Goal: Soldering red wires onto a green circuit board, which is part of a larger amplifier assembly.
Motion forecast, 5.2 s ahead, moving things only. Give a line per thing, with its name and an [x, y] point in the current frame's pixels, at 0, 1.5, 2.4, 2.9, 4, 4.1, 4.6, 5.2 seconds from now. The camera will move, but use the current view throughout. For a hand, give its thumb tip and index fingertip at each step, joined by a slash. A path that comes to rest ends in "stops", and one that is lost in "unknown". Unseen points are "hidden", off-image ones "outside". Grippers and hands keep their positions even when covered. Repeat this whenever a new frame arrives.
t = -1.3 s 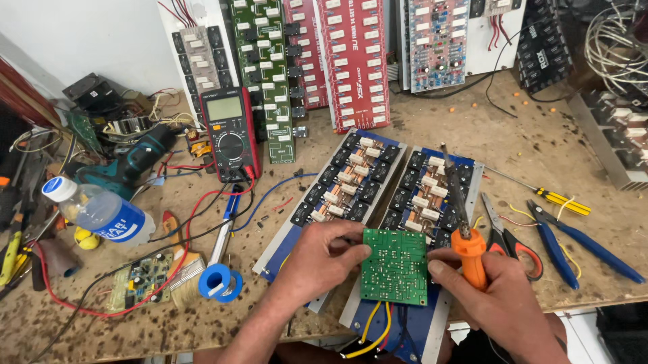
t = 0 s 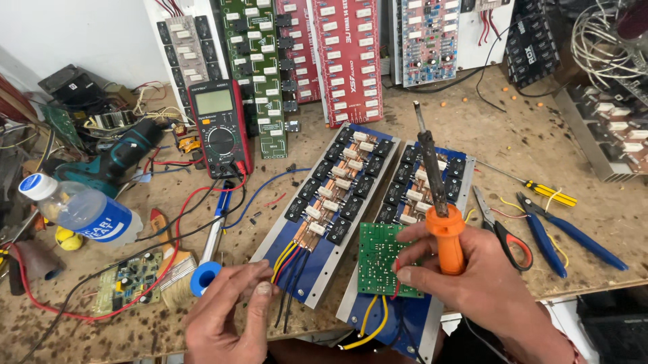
orange-handled soldering iron: [443, 218] [437, 203] [451, 192] [448, 198] [513, 267] stops
small square green circuit board: [388, 260] [398, 259] [403, 260] [407, 261] [409, 253] stops
short red wire: [397, 279] [391, 261] [398, 258] [400, 252] stops
left hand: [264, 283]/[267, 264] [390, 265]/[396, 263] [398, 271]/[402, 269] [397, 258]/[403, 256] [400, 251]/[402, 247] [399, 251]/[403, 248] [398, 250]/[407, 233] [399, 251]/[407, 234]
right hand: [400, 275]/[399, 244] [398, 240]/[407, 202] [418, 235]/[413, 229] [420, 237]/[416, 235] [534, 280]/[528, 246] stops

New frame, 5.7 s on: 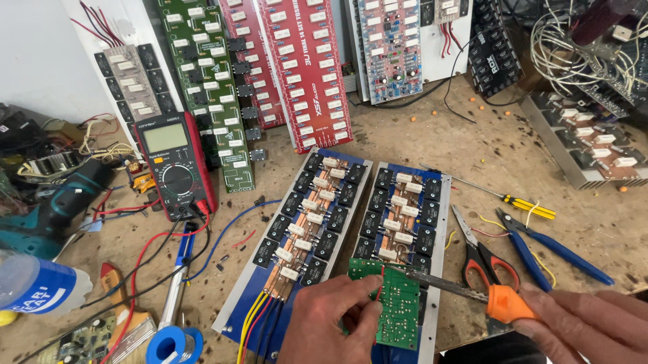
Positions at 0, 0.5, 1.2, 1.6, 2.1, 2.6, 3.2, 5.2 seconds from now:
orange-handled soldering iron: [500, 303] [497, 302] [497, 302] [496, 302] [499, 300] [545, 271] [518, 309] [494, 360]
short red wire: [380, 292] [375, 294] [376, 295] [378, 296] [379, 296] [380, 299] [376, 306] [402, 346]
right hand: [518, 315]/[525, 288] [517, 316]/[531, 288] [517, 323]/[533, 293] [517, 326]/[531, 292] [518, 323]/[534, 290] [570, 311]/[589, 266] [536, 333]/[528, 312] outside

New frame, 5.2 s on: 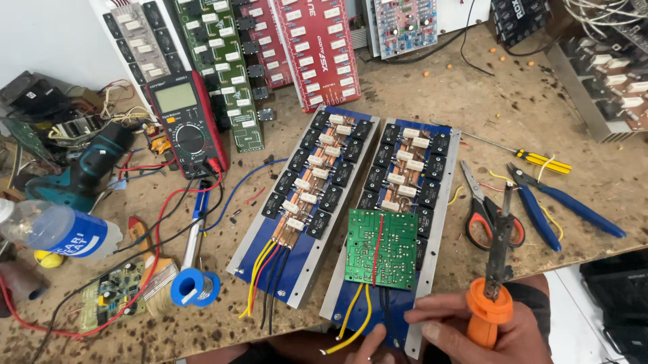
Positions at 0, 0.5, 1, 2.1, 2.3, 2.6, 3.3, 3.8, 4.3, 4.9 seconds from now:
orange-handled soldering iron: [490, 300] [457, 300] [493, 249] [494, 235] [486, 227] [483, 229] [488, 236] [503, 246] [491, 233] [482, 237]
small square green circuit board: [382, 249] [382, 249] [382, 249] [387, 254] [384, 253] [388, 247] [392, 243] stops
short black wire: [391, 315] [391, 302] [416, 263] stops
right hand: [426, 327]/[415, 309] [411, 342]/[396, 299] [418, 273]/[430, 253] [423, 266]/[437, 243] [422, 262]/[437, 244] [424, 265]/[438, 242] [419, 258]/[438, 241] [422, 261]/[447, 247] [420, 260]/[440, 245] [419, 261]/[436, 239]

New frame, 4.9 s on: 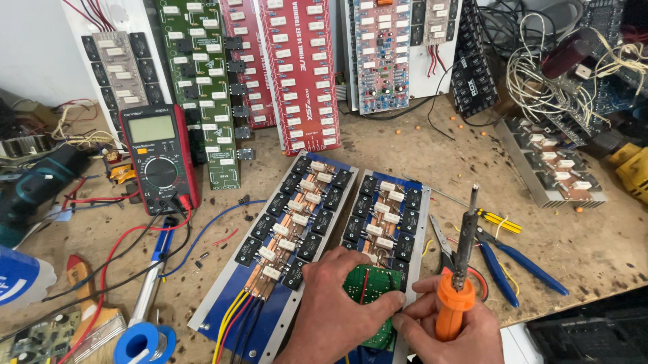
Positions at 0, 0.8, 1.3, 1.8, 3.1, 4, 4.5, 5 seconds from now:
orange-handled soldering iron: [456, 292] [449, 289] [460, 265] [513, 300] [510, 290] [513, 293] stops
short black wire: [394, 316] [391, 319] [393, 319] [390, 317] [396, 315] [388, 286] stops
left hand: [399, 297]/[375, 272] [391, 291]/[337, 221] [392, 292]/[335, 217] [385, 289]/[332, 215] [400, 298]/[333, 215] [389, 295]/[335, 217] [387, 296]/[335, 216] [393, 296]/[334, 215]
right hand: [396, 314]/[412, 292] [395, 314]/[410, 287] [460, 302]/[464, 250] [540, 319]/[526, 275] [536, 308]/[527, 268] [534, 312]/[525, 272] [528, 309]/[519, 270] [527, 316]/[523, 268]

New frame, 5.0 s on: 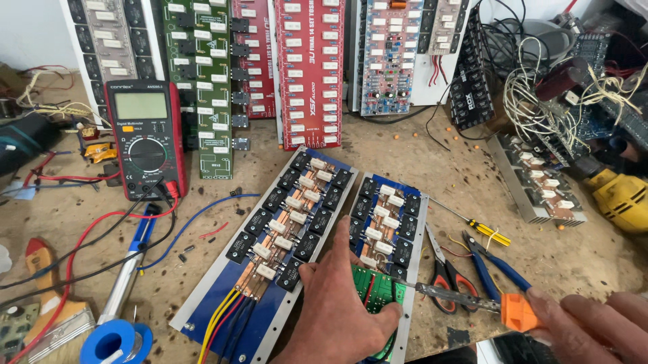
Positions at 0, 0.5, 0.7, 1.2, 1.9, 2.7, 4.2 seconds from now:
short black wire: [394, 293] [396, 294] [394, 338] [398, 295] [396, 295] stops
right hand: [529, 333]/[530, 285] [536, 332]/[533, 288] [535, 334]/[532, 291] [544, 331]/[543, 288] [535, 329]/[534, 281] [533, 323]/[533, 281] [528, 318]/[530, 278]

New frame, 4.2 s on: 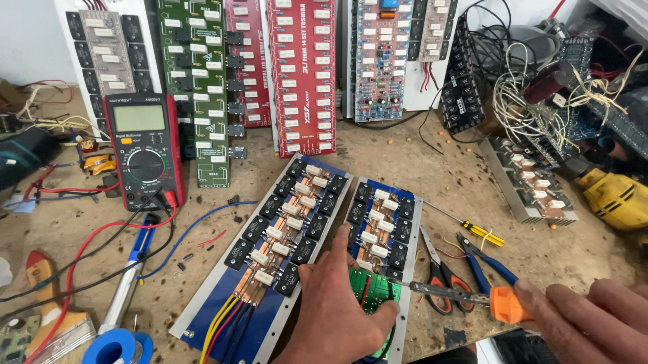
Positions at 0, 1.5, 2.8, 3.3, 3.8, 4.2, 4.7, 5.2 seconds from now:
orange-handled soldering iron: [502, 303] [566, 293] hidden [505, 318] [503, 317] [478, 309] [418, 249] [413, 251]
small square green circuit board: [372, 301] [370, 299] [369, 302] [363, 314] stops
short black wire: [391, 293] [390, 321] [395, 317] [391, 321] stops
short black wire: hidden hidden hidden hidden outside [362, 333] [351, 359] [363, 328]
left hand: [396, 306]/[341, 225] [387, 294]/[338, 227] [392, 293]/[343, 230] outside [390, 362]/[355, 358] [378, 344]/[346, 292] [389, 344]/[384, 323] [374, 314]/[373, 292]
right hand: [519, 316]/[519, 278] [589, 321]/[594, 279] unknown

